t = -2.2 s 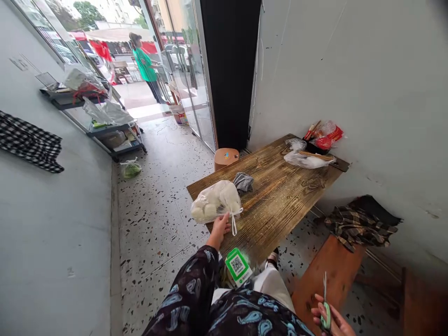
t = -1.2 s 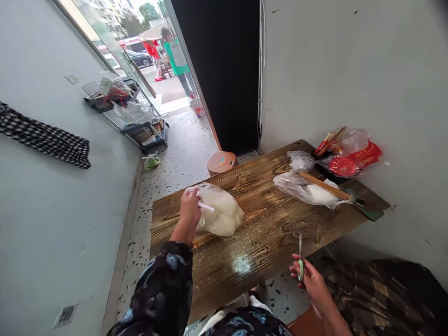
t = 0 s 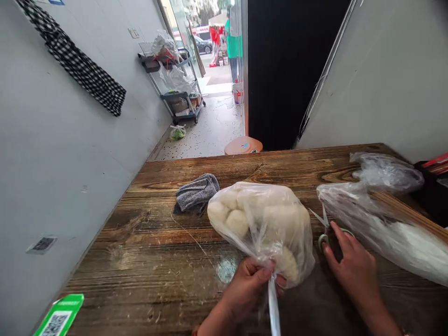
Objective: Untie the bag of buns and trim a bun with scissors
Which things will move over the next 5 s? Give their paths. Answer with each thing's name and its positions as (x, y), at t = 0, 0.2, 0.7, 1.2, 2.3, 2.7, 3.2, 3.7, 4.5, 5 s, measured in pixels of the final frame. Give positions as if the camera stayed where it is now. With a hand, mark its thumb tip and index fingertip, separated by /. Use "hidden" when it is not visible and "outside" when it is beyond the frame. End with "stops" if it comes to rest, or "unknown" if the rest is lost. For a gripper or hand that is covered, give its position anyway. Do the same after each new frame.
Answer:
translucent plastic bag of buns: (262, 229) (264, 261) (261, 315) (256, 311) (266, 315) (281, 300) (276, 279) (257, 267) (248, 267) (249, 271)
scissors with pale green handles: (327, 231) (324, 232) (328, 276) (338, 282) stops
left hand: (269, 270)/(274, 275) (275, 303)/(273, 288) outside outside outside outside (281, 321)/(281, 316) (264, 302)/(265, 308) (267, 310)/(267, 320) (255, 302)/(257, 315)
right hand: (325, 244)/(332, 223) (328, 249)/(340, 229) (354, 307)/(343, 302) outside/(270, 327) outside/(281, 319) (285, 331)/(272, 319) (280, 309)/(284, 302) (270, 305)/(272, 302) (271, 292)/(273, 278) (274, 316)/(277, 310)

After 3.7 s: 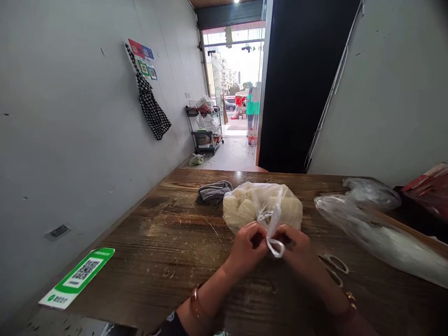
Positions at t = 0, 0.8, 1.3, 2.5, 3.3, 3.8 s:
translucent plastic bag of buns: (262, 209) (256, 213) (257, 210) (261, 213) (257, 220) (248, 233)
left hand: (265, 242)/(266, 244) (267, 249)/(267, 251) (259, 242)/(260, 246) (227, 221)/(238, 221) (218, 224)/(217, 228) (196, 220)/(197, 226)
right hand: (270, 242)/(271, 242) (271, 241)/(273, 234) (272, 252)/(275, 248) (317, 238)/(299, 237) (279, 240)/(276, 236) (277, 295)/(267, 283)

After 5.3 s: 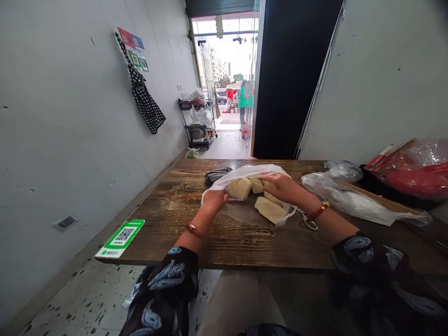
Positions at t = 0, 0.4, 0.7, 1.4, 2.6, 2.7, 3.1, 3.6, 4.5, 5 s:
scissors with pale green handles: (308, 220) (308, 220) (308, 220) (308, 220) (308, 220) (308, 220) (308, 215) (318, 226) (330, 229) (291, 224)
white steamed bun: (270, 209) (271, 209) (271, 210) (254, 199) (267, 203) (262, 201) (255, 205) (253, 211) stops
left hand: (227, 194)/(225, 189) (262, 206)/(264, 193) (266, 215)/(266, 198) (246, 209)/(243, 198) (269, 206)/(266, 201) (264, 201)/(262, 198) (258, 203)/(260, 196) (259, 207)/(261, 202) (259, 204)/(262, 199) (258, 210)/(261, 204)
right hand: (264, 187)/(258, 179) (281, 212)/(276, 203) (286, 220)/(284, 204) (273, 225)/(272, 218) (270, 205)/(270, 191) (272, 204)/(273, 192) (308, 215)/(304, 208) (322, 229)/(316, 220) (335, 234)/(324, 224) (289, 233)/(283, 222)

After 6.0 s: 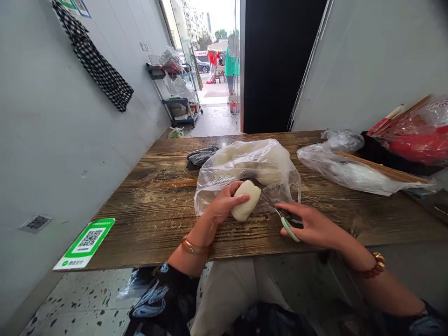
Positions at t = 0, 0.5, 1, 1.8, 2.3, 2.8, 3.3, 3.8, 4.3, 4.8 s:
scissors with pale green handles: (281, 216) (277, 215) (274, 212) (275, 211) (272, 211) (273, 209) (273, 208) (267, 205) (271, 205) (267, 204)
right hand: (281, 230)/(272, 207) (276, 227)/(267, 204) (272, 222)/(265, 205) (273, 220)/(266, 205) (267, 218)/(263, 202) (269, 217)/(264, 205) (271, 218)/(265, 202) (265, 214)/(259, 201) (268, 214)/(262, 205) (262, 212)/(260, 205)

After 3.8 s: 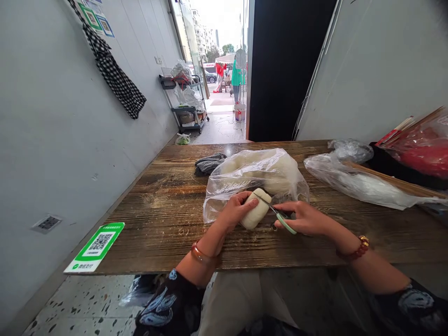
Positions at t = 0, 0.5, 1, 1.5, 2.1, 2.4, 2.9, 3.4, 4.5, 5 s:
scissors with pale green handles: (277, 215) (281, 215) (277, 214) (291, 210) (293, 225) (295, 231) (289, 216) (288, 214) (288, 219) (284, 216)
white steamed bun: (255, 209) (256, 209) (257, 209) (253, 206) (244, 200) (243, 199) (243, 199) (242, 200) (255, 203) (257, 204)
left hand: (261, 201)/(262, 199) (259, 201)/(261, 199) (261, 201)/(262, 203) (256, 196)/(255, 196) (239, 183)/(240, 185) (238, 183)/(240, 184) (242, 187)/(242, 184) (242, 187)/(242, 184) (259, 202)/(256, 193) (262, 204)/(258, 192)
right hand: (275, 224)/(268, 210) (278, 224)/(272, 214) (273, 221)/(269, 214) (282, 211)/(277, 202) (290, 231)/(285, 217) (295, 237)/(288, 224) (293, 225)/(288, 212) (288, 221)/(286, 211) (285, 229)/(279, 209) (281, 228)/(276, 206)

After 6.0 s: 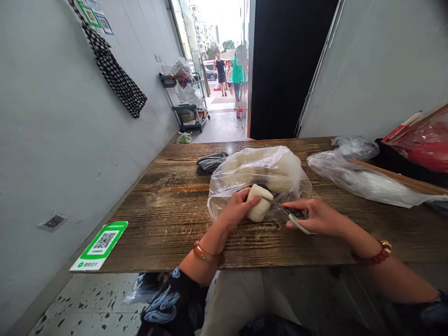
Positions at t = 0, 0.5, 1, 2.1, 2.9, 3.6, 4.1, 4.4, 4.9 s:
left hand: (261, 198)/(264, 195) (262, 199)/(264, 198) (258, 199)/(264, 196) (260, 200)/(262, 198) (261, 199)/(262, 197) (260, 199)/(262, 198) (262, 199)/(262, 200) (257, 195)/(259, 194) (249, 187)/(251, 189)
right hand: (286, 224)/(280, 208) (281, 223)/(273, 207) (283, 224)/(277, 213) (279, 224)/(274, 211) (274, 222)/(268, 211) (274, 221)/(269, 214) (274, 219)/(273, 217) (276, 214)/(273, 210) (287, 228)/(281, 216)

